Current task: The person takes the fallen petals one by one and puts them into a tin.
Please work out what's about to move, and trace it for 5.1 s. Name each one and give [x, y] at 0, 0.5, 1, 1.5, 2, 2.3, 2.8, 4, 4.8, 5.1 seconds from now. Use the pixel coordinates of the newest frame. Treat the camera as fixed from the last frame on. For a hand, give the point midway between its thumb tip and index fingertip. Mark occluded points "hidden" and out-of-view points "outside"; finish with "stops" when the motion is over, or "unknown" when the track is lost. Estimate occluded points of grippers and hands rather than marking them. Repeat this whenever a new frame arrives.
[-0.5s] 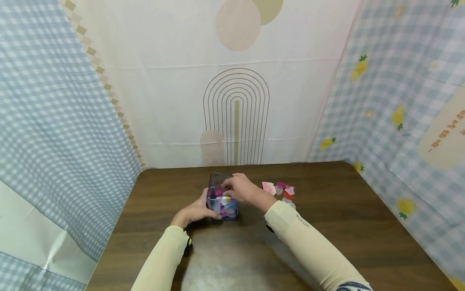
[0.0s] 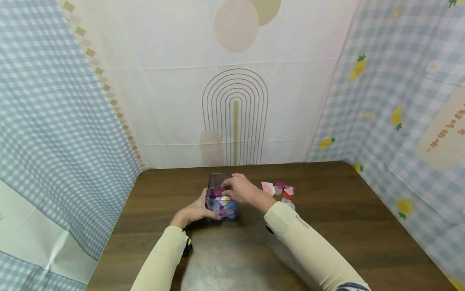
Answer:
right hand: [224, 191] [224, 190] [224, 188] [241, 180] [289, 192] [290, 195] [282, 195] [269, 191] [270, 189] [271, 184]

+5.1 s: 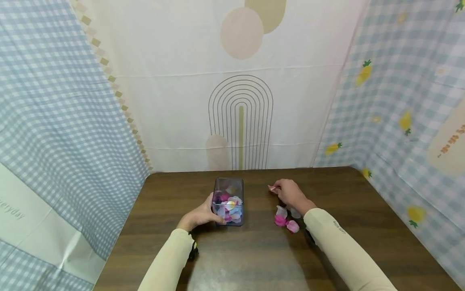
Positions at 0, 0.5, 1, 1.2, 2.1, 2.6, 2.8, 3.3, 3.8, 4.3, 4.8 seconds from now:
large light pink petal: [273, 189] [261, 178] [253, 178] [245, 180] [224, 193] [225, 195] [226, 196] stops
right hand: [276, 188] [267, 178] [259, 178] [250, 180] [231, 192] [230, 196] [229, 196] [229, 195] [229, 194] [229, 194] [228, 191]

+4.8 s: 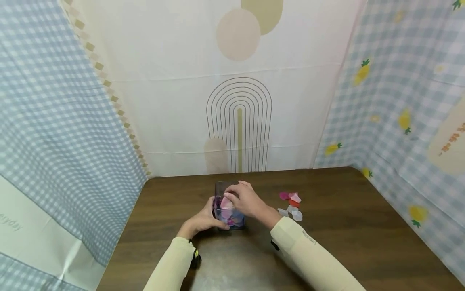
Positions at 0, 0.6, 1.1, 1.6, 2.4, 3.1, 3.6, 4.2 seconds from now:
magenta petal: [281, 223] [281, 223] [281, 223] [281, 223] [284, 217] [284, 216] [273, 201] [240, 195]
right hand: [227, 194] [273, 190] [301, 205] [284, 215] [285, 218] [283, 217] [268, 205] [238, 197]

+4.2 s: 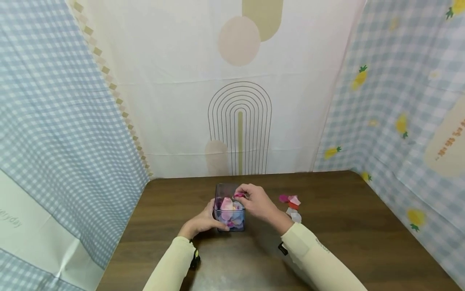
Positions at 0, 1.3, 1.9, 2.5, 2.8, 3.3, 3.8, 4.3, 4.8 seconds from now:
magenta petal: [240, 196] [230, 220] stops
right hand: [237, 198] [231, 203] [231, 200] [262, 193] [291, 202] [310, 206] [303, 220] [295, 214] [296, 214]

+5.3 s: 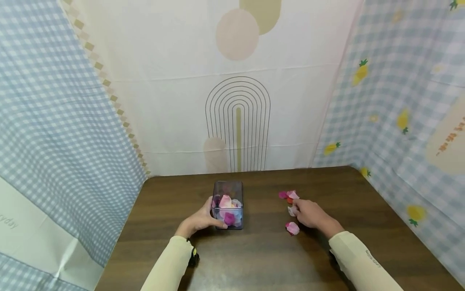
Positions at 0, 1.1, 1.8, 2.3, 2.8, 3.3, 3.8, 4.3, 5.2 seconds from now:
white petals: [293, 211] [253, 199] [229, 197] [229, 203] [230, 204] [230, 203] [235, 204] stops
right hand: [297, 211] [257, 202] [234, 195] [233, 201] [232, 201] [231, 199] [248, 179] [291, 192] [290, 226]

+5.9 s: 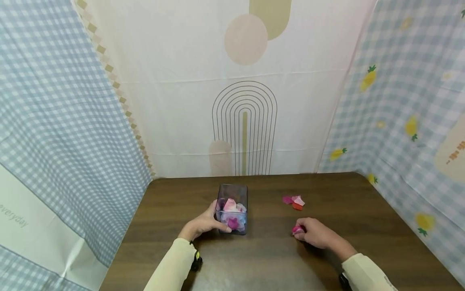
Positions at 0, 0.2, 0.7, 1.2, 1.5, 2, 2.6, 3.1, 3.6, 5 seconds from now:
pink and magenta petal: [298, 230] [298, 231] [290, 211] [258, 195] [257, 196] [245, 195] [237, 202] [237, 204] [238, 206] [240, 211]
right hand: [297, 235] [297, 236] [288, 215] [258, 198] [255, 199] [243, 198] [237, 206] [237, 207] [237, 203] [305, 206]

